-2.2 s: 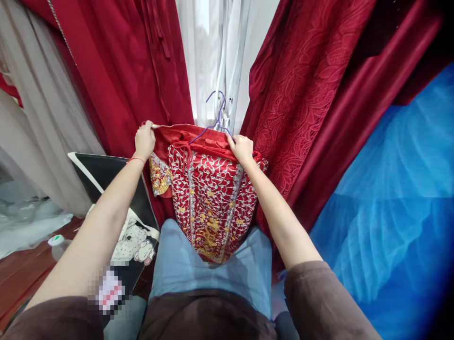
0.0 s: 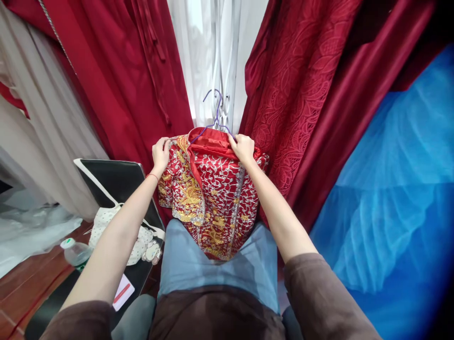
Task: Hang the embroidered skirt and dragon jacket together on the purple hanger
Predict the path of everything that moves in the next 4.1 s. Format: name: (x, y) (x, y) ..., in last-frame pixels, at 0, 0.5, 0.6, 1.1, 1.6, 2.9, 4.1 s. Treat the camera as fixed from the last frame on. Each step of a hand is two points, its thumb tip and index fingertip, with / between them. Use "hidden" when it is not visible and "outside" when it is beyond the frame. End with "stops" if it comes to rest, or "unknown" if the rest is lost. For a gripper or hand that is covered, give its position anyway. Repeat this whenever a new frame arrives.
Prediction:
red and gold dragon jacket: (183, 179) (182, 179) (182, 180) (182, 186) (182, 190) (183, 185) (191, 182)
purple hanger: (216, 122) (215, 121) (215, 120) (214, 122) (213, 121) (213, 111) (211, 115)
left hand: (168, 139)/(171, 140) (173, 146)/(178, 144) (186, 138)/(189, 137) (203, 131)/(201, 138) (204, 132)/(203, 139) (220, 126)/(217, 116) (226, 135)/(225, 136)
right hand: (228, 133)/(232, 143) (226, 134)/(230, 144) (226, 134)/(230, 144) (233, 135)/(231, 144) (243, 130)/(247, 136) (231, 127)/(226, 129) (234, 149)/(238, 148)

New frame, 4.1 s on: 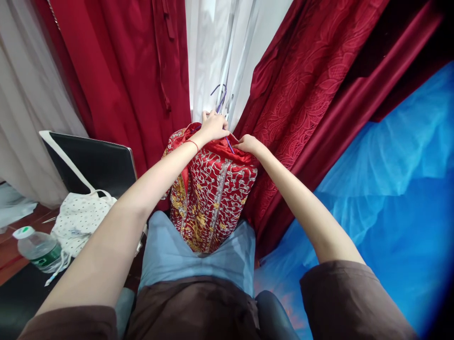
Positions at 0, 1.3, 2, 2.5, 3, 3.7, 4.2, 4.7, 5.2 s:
red and gold dragon jacket: (186, 175) (201, 176) (211, 168) (211, 169) (211, 172) (213, 171) (218, 174) (218, 176) (217, 178)
left hand: (228, 132)/(227, 133) (239, 139)/(231, 131) (225, 144)/(230, 135) (237, 181)/(238, 181) (237, 189)/(235, 183) (239, 202)/(243, 190) (235, 190)/(243, 184) (231, 200)/(236, 202) (233, 217)/(226, 220)
right hand: (232, 147)/(236, 147) (257, 155)/(257, 153) (239, 170)/(235, 169) (237, 173)/(232, 172) (231, 171)/(229, 173) (255, 199)/(251, 199) (277, 192)/(274, 193) (275, 191)/(269, 190) (265, 187)/(261, 193)

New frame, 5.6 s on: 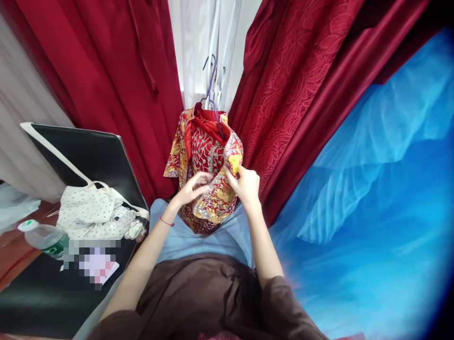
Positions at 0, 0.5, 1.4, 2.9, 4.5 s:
red and gold dragon jacket: (211, 168) (218, 174) (217, 161) (204, 154) (204, 159)
left hand: (209, 185)/(212, 176) (222, 117)/(222, 111) (218, 113)/(218, 110) (225, 113)/(225, 110) (227, 121)/(223, 112)
right hand: (226, 167)/(233, 177) (239, 164)/(240, 171) (220, 176)/(223, 172) (215, 176)/(218, 169) (210, 207)/(209, 209)

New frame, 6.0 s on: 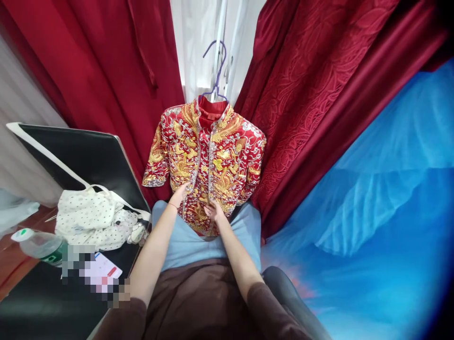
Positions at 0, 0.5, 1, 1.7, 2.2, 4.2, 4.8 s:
left hand: (190, 182)/(187, 184) (193, 197)/(191, 196) (204, 209)/(201, 208) (202, 213)/(197, 216) (206, 213)/(201, 215) (201, 212)/(196, 216) (204, 214)/(201, 212)
right hand: (209, 198)/(209, 202) (218, 200)/(218, 201) (213, 203)/(214, 204) (213, 205)/(214, 207) (208, 214)/(211, 214) (202, 216)/(204, 215) (204, 214)/(207, 212)

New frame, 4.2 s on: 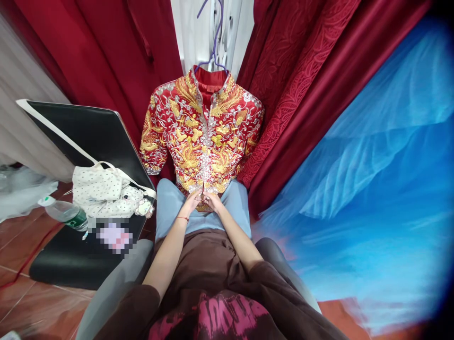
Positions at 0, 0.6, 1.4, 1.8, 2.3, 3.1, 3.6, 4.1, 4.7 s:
left hand: (202, 190)/(197, 194) (204, 191)/(202, 190) (201, 191)/(200, 191) (203, 192)/(202, 189) (202, 190)/(201, 188) (200, 160)/(202, 156) (205, 158)/(205, 156) stops
right hand: (202, 193)/(205, 192) (204, 191)/(207, 190) (201, 190)/(202, 192) (203, 188)/(205, 192) (204, 187)/(203, 191) (201, 152)/(205, 159) (207, 128)/(206, 134) (209, 108)/(207, 112) (202, 112)/(212, 111)

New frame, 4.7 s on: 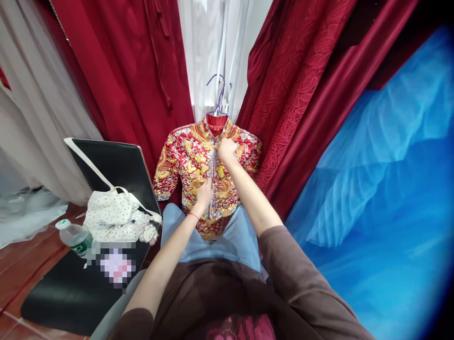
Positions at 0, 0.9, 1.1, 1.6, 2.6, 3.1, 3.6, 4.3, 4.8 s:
left hand: (212, 185)/(212, 184) (208, 126)/(198, 126) (207, 125)/(198, 127) (206, 124)/(199, 129) (188, 125)/(184, 134) (189, 127)/(184, 136) (189, 128)/(184, 136) (192, 129)/(186, 137) (192, 131)/(186, 137)
right hand: (210, 146)/(218, 146) (221, 138)/(222, 142) (213, 140)/(214, 146) (220, 144)/(227, 151) (247, 124)/(246, 134) (248, 129)/(245, 136) (248, 130)/(245, 136) (220, 147)/(215, 142) (220, 161)/(216, 162)

